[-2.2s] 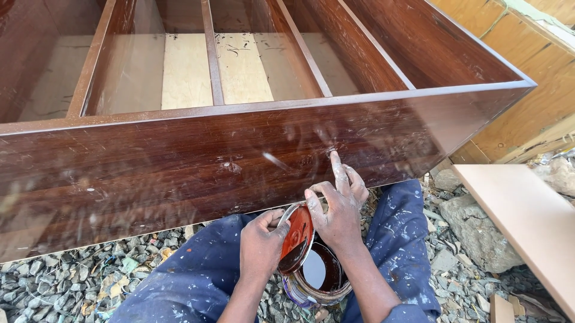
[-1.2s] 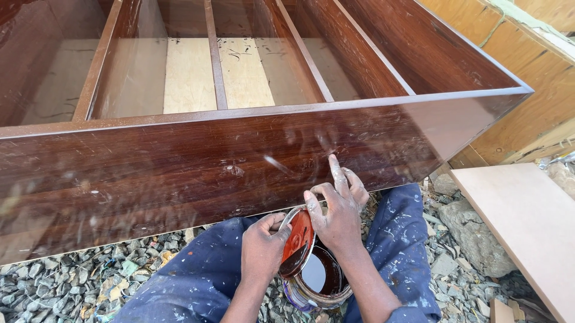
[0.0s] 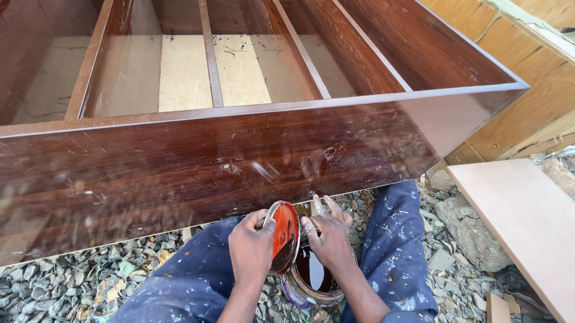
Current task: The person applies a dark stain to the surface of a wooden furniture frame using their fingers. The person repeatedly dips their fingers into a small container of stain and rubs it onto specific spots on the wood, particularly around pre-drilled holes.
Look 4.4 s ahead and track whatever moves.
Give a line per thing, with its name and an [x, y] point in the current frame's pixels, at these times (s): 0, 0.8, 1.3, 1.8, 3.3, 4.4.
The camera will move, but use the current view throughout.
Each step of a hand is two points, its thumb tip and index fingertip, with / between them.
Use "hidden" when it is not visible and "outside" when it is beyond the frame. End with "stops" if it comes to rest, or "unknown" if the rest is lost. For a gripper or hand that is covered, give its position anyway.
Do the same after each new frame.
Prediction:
left hand: [269, 223]/[278, 222] [264, 221]/[272, 226] [264, 220]/[274, 223] [264, 218]/[273, 218] [264, 217]/[273, 217] [275, 221]/[272, 209]
right hand: [304, 221]/[308, 226] [298, 221]/[300, 217] [301, 217]/[298, 222] [303, 216]/[300, 227] [303, 214]/[305, 218] [314, 264]/[310, 264]

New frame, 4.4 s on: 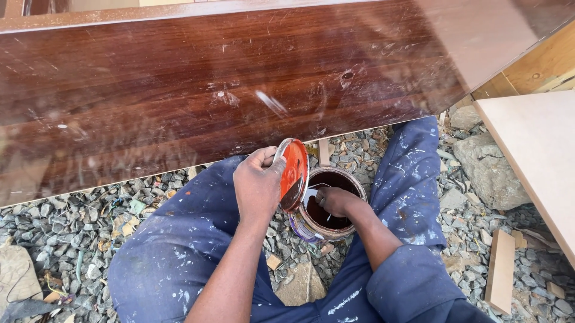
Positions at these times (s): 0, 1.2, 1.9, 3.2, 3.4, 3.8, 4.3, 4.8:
right hand: [322, 203]/[318, 203] [334, 199]/[327, 199] [333, 204]/[325, 203] [333, 165]/[325, 162] [325, 175]/[315, 166] [323, 175]/[306, 164] [319, 171]/[303, 165] [320, 167]/[303, 158]

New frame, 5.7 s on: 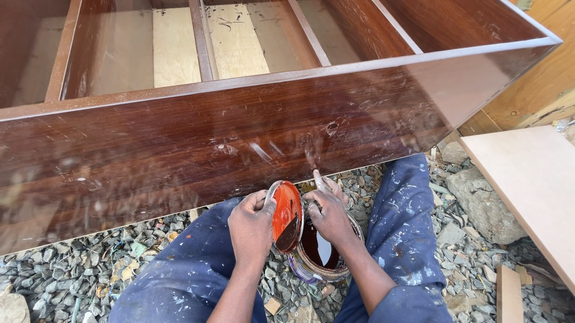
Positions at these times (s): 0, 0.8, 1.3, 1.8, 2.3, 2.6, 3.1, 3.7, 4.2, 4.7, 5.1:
left hand: [273, 202]/[269, 192] [276, 201]/[282, 189] stops
right hand: [312, 205]/[302, 200] [316, 174]/[315, 171] [312, 170]/[314, 167] [312, 166]/[316, 164] [311, 174]/[315, 175] [326, 210]/[318, 209] [319, 236]/[317, 235] [320, 242]/[318, 240] [325, 237]/[318, 236] [326, 237]/[319, 236] [321, 237]/[318, 238]

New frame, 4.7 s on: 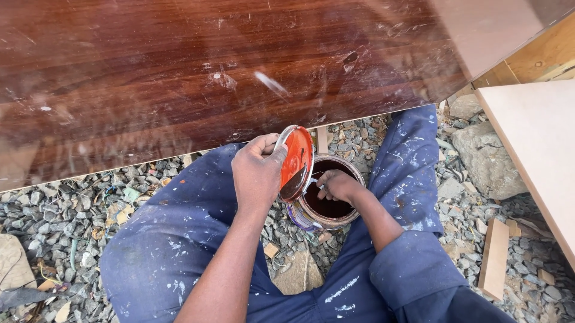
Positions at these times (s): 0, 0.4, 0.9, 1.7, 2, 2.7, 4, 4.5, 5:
right hand: [325, 189]/[318, 188] [319, 189]/[316, 190] [319, 191]/[315, 191] [328, 194]/[318, 196] [325, 197]/[316, 200] [329, 194]/[321, 193] [334, 154]/[330, 158] [331, 120]/[325, 113] [331, 113]/[326, 108]

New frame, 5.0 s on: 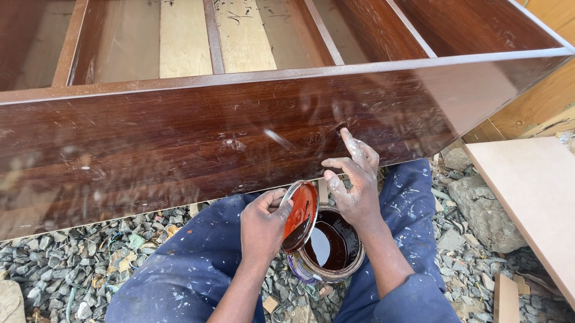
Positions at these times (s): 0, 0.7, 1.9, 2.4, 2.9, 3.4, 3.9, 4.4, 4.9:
round red can lid: [298, 216] [298, 217] [300, 216] [298, 215] [298, 215] [313, 234] [323, 249] [310, 233] [312, 239]
left hand: [293, 202]/[287, 190] [290, 200]/[293, 192] [294, 202]/[289, 189] [292, 201]/[286, 188] [291, 199]/[286, 187] [292, 215]/[291, 208] [298, 245]/[296, 240] [287, 229]/[286, 229] [288, 253]/[291, 249]
right hand: [328, 170]/[323, 165] [333, 175]/[330, 171] [321, 177]/[321, 165] [322, 178]/[323, 169] [327, 191]/[328, 185] [338, 218]/[335, 205] [343, 220]/[342, 208] [361, 210]/[358, 205] [364, 209]/[357, 208]

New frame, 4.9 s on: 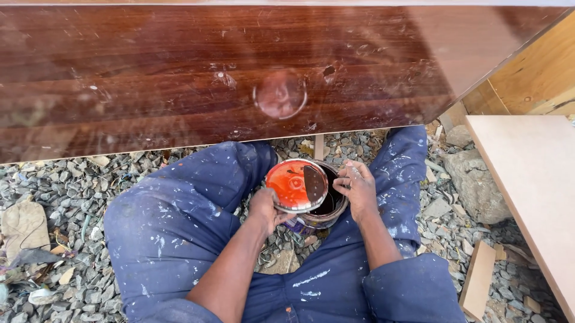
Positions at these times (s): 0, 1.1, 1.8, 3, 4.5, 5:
round red can lid: [296, 186] [498, 320] outside hidden hidden hidden
purple metal can of dark stain: [314, 201] [314, 201] [314, 201] [306, 192] [220, 197] [214, 195]
left hand: [275, 198]/[279, 197] [436, 276]/[436, 280] [288, 207]/[275, 218] [304, 210]/[305, 207] [196, 149]/[211, 154] [179, 143]/[193, 151]
right hand: [349, 163]/[343, 164] outside [323, 173]/[315, 171] [288, 162]/[289, 162] [231, 179]/[226, 178] [198, 176]/[199, 186]

